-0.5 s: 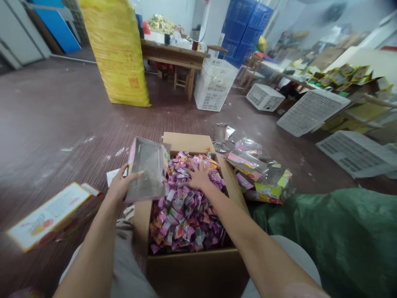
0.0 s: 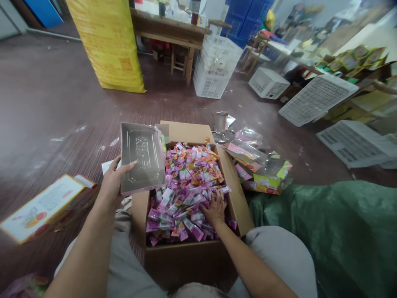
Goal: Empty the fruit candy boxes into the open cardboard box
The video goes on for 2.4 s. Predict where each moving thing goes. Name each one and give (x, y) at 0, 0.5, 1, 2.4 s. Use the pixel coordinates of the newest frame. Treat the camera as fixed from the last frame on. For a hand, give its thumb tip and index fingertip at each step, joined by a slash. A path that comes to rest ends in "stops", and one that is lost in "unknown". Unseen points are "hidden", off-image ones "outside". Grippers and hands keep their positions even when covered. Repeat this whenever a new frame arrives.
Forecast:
purple passion fruit candy box: (143, 157) (140, 158) (151, 156) hidden
left hand: (136, 165)/(131, 156) (131, 162)/(131, 158) (141, 160)/(143, 157) (125, 156)/(110, 147)
right hand: (200, 202)/(209, 191) (178, 204)/(182, 184) (179, 203)/(181, 191) (177, 190)/(183, 178)

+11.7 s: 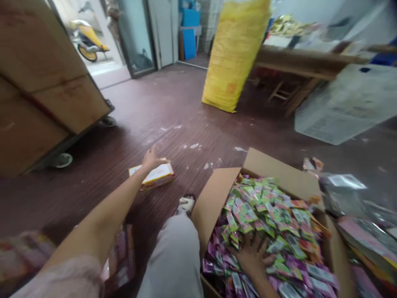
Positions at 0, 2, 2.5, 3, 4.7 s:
pink and yellow grapefruit candy box: (153, 174) outside outside (311, 275) (308, 239)
right hand: (229, 245)/(245, 234) (358, 295)/(322, 265) (327, 277)/(313, 265) (334, 280)/(333, 276) (317, 246)/(304, 230)

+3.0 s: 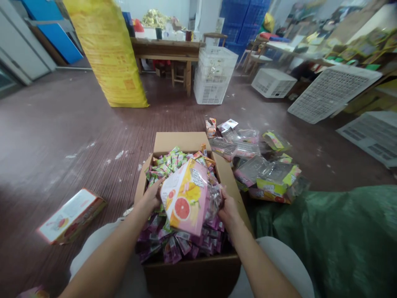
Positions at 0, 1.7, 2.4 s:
pink and yellow grapefruit candy box: (189, 197) (163, 178) (153, 159)
left hand: (170, 178)/(173, 179) (154, 186)/(149, 171) (135, 172)/(132, 160)
right hand: (217, 187)/(216, 185) (191, 176)/(189, 171) (172, 205)/(173, 188)

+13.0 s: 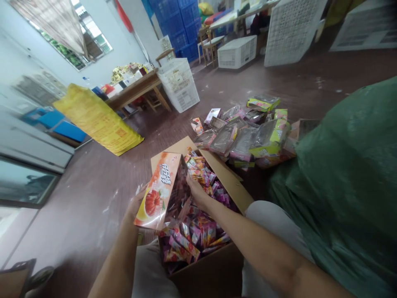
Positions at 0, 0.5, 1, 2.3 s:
red and white fruit candy box: hidden (176, 181) (161, 167) (134, 167)

